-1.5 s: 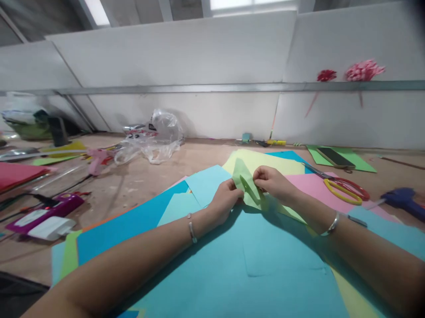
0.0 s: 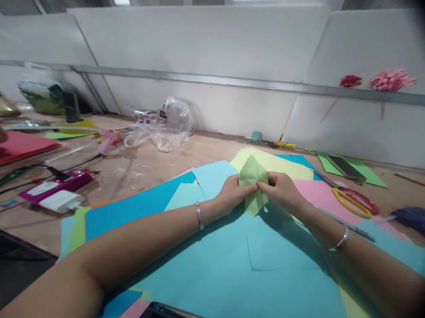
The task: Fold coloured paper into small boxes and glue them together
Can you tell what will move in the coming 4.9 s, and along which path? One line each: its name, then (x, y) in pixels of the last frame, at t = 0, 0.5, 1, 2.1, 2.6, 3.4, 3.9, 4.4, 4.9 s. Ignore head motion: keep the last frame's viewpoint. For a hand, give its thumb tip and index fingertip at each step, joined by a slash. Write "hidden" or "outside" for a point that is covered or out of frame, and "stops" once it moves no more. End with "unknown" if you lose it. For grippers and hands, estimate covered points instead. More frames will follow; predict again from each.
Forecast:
light green folded paper: (253, 184) (254, 183) (256, 184) (260, 192) (264, 194) (264, 195) stops
left hand: (263, 188)/(258, 184) (260, 182)/(258, 179) (257, 184)/(256, 184) (251, 188)/(249, 181) (259, 189)/(258, 186) (261, 187)/(255, 181) (259, 182)/(254, 180) stops
right hand: (258, 184)/(265, 189) (258, 181)/(262, 185) (265, 179)/(265, 178) (266, 183)/(262, 181) (261, 188)/(259, 187) (260, 183)/(258, 183) (262, 181)/(261, 182) (262, 176)/(270, 179) (261, 179)/(263, 177)

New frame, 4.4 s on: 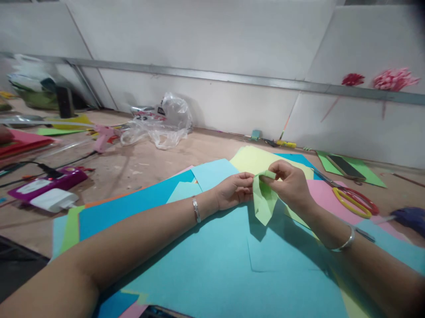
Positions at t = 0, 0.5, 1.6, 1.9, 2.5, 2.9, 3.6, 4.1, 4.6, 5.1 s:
light green folded paper: (264, 197) (262, 198) (257, 205) (260, 208) (264, 209) (262, 215) (259, 215) (257, 207) (257, 209) (253, 205)
left hand: (259, 181)/(253, 180) (260, 178)/(255, 179) (251, 187)/(254, 187) (249, 190)/(255, 188) (253, 191)/(259, 188) (250, 193)/(255, 186) (256, 191)/(261, 180) (258, 178)/(263, 188) (262, 184)/(268, 198) (262, 188)/(269, 201)
right hand: (263, 175)/(271, 178) (262, 178)/(264, 177) (262, 188)/(263, 188) (268, 191)/(261, 188) (270, 193)/(263, 194) (267, 201)/(261, 200) (267, 191)/(268, 199) (264, 185)/(260, 190) (267, 189)/(272, 201) (267, 191)/(271, 201)

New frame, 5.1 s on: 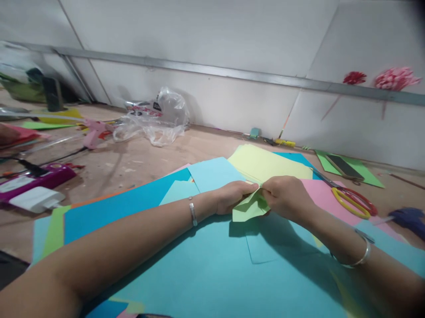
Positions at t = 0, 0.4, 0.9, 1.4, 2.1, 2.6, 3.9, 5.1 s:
light green folded paper: (252, 205) (251, 199) (257, 169) (253, 170) (258, 175) (255, 178) (262, 180) (258, 185)
left hand: (261, 188)/(268, 201) (255, 178)/(268, 196) (260, 184)/(262, 181) (251, 181)/(252, 182) (255, 185)/(257, 177) (247, 182)/(246, 177) (260, 178)/(253, 178) (256, 190)/(262, 184)
right hand: (266, 191)/(270, 201) (273, 189)/(274, 200) (266, 184)/(264, 180) (259, 182)/(261, 173) (261, 180)/(258, 182) (262, 180)/(261, 184) (262, 179)/(257, 180) (259, 182)/(258, 186)

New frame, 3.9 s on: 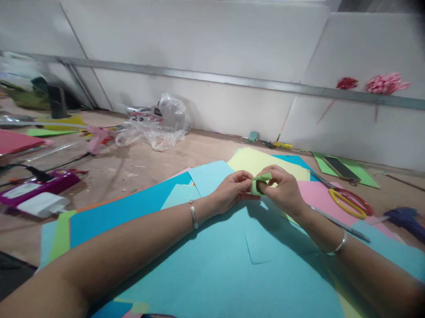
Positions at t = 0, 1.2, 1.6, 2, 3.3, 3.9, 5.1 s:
light green folded paper: (260, 183) (257, 188) (253, 183) (253, 181) (252, 179) (249, 176) (262, 181)
left hand: (258, 181)/(252, 181) (255, 192)/(260, 187) (255, 188)/(252, 166) (262, 193)/(256, 169) (250, 185)/(256, 180) (247, 181)/(247, 177) (259, 190)/(266, 180)
right hand: (260, 182)/(256, 183) (257, 184)/(257, 188) (263, 183)/(257, 185) (263, 179)/(259, 181) (260, 179)/(257, 174) (257, 185)/(256, 192) (262, 179)/(262, 168)

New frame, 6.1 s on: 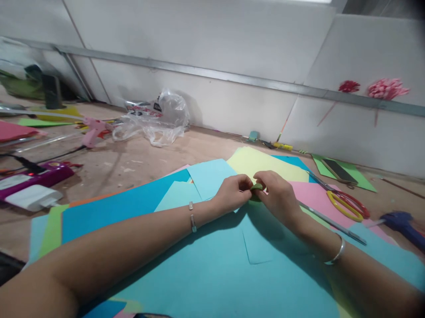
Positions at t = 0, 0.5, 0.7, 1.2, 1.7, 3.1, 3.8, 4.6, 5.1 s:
light green folded paper: (256, 190) (254, 191) (253, 195) (258, 195) (257, 201) (255, 197) (252, 191) (256, 186) (257, 189)
left hand: (247, 194)/(253, 192) (247, 196)/(253, 197) (245, 193)/(252, 193) (248, 201)/(255, 199) (246, 201)/(254, 199) (252, 195)/(260, 191) (254, 171)/(260, 197) (268, 190)/(264, 187) (264, 203)/(265, 191)
right hand: (260, 188)/(255, 185) (258, 194)/(249, 189) (257, 188)/(252, 182) (262, 198)/(255, 191) (265, 200)/(259, 198) (263, 195)/(263, 201) (257, 186)/(260, 193) (261, 183)/(256, 187) (264, 182)/(257, 187)

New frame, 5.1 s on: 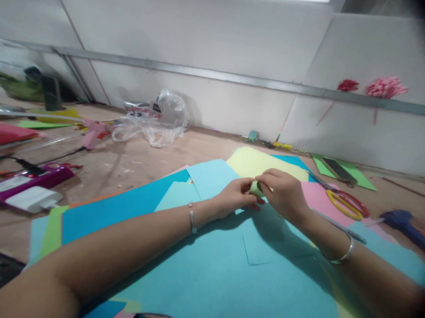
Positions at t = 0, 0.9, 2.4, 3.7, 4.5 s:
light green folded paper: (257, 188) (257, 189) (254, 181) (274, 174) (275, 173)
left hand: (264, 203)/(265, 190) (263, 205)/(266, 194) (250, 178)/(257, 182) (263, 230)/(263, 237) (242, 191)/(242, 193)
right hand: (264, 181)/(257, 186) (265, 185)/(263, 189) (270, 175)/(254, 171) (283, 176)/(276, 172) (293, 173)/(282, 164)

